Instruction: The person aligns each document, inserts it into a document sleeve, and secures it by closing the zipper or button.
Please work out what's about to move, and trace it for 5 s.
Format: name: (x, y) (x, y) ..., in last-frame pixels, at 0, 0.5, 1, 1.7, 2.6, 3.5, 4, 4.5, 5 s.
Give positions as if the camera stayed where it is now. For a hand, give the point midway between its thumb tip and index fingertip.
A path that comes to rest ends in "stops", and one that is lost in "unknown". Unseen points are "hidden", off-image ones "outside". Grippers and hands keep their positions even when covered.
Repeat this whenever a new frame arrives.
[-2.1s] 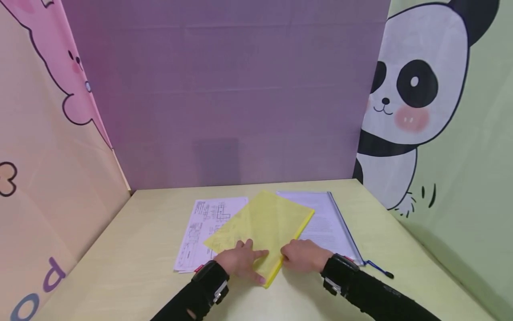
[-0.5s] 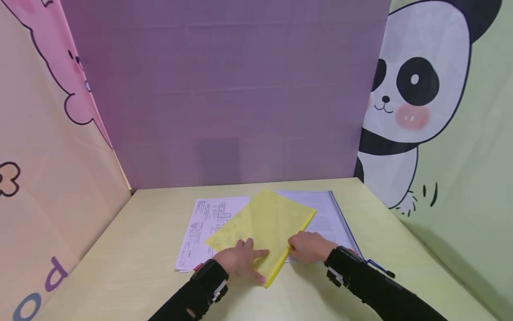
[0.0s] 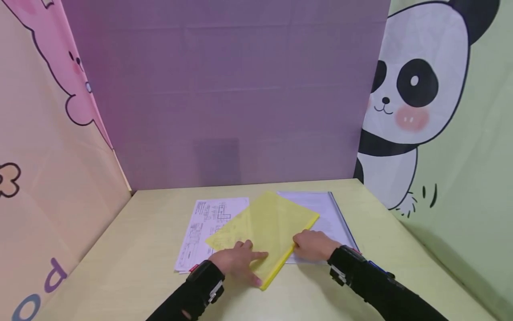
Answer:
right hand: (299, 249) (302, 247) (302, 249) (307, 245) (308, 251) (316, 244) (318, 243) (322, 241) (327, 237)

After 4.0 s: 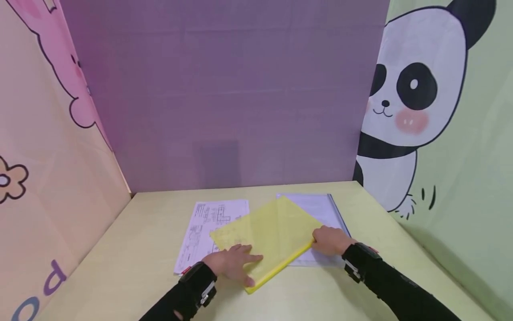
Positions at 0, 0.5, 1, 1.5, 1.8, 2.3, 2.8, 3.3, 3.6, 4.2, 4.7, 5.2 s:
right hand: (318, 245) (322, 243) (327, 239) (331, 236) (334, 235) (335, 234) (330, 234) (288, 259) (274, 267) stops

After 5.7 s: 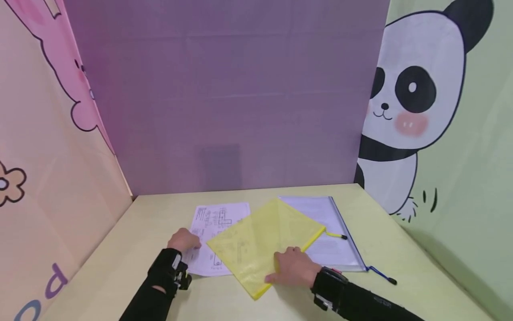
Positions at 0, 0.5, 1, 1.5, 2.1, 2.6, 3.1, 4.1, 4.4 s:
yellow zippered document sleeve: (266, 243) (263, 243) (255, 244) (249, 243) (244, 243) stops
white technical drawing document: (212, 235) (208, 234) (201, 232) (197, 220) (217, 182) (240, 181) (254, 185) (314, 179) (325, 183)
left hand: (195, 245) (184, 235) (179, 230) (181, 211) (196, 183) (215, 187) (230, 196) (255, 234) (272, 249)
right hand: (274, 273) (276, 271) (276, 268) (276, 264) (270, 253) (265, 224) (274, 200) (328, 195) (339, 200)

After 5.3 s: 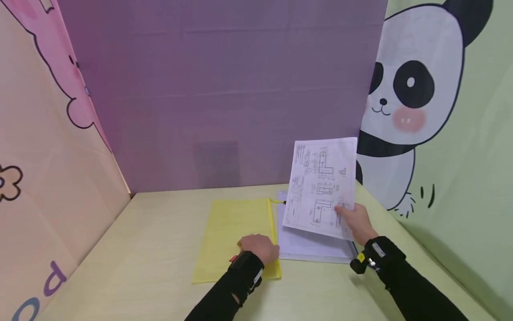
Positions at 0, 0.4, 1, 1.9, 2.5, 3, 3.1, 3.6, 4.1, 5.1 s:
white technical drawing document: (321, 188) (318, 190) (317, 190) (310, 201) (309, 204) (306, 206) (306, 205) (305, 201) (300, 207) (297, 214)
right hand: (337, 202) (334, 203) (334, 204) (325, 213) (326, 216) (322, 217) (321, 216) (319, 212) (318, 217) (312, 223)

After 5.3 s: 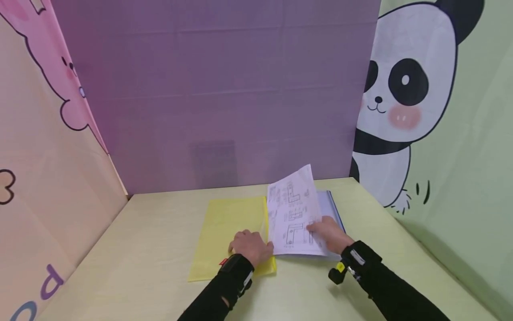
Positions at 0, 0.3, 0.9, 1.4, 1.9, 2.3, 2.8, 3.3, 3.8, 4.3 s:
white technical drawing document: (294, 216) (293, 220) (292, 225) (288, 226) (286, 227) (286, 228) (283, 227) (277, 227) stops
right hand: (310, 225) (309, 229) (307, 232) (301, 232) (299, 232) (309, 234) (308, 232) (301, 232) stops

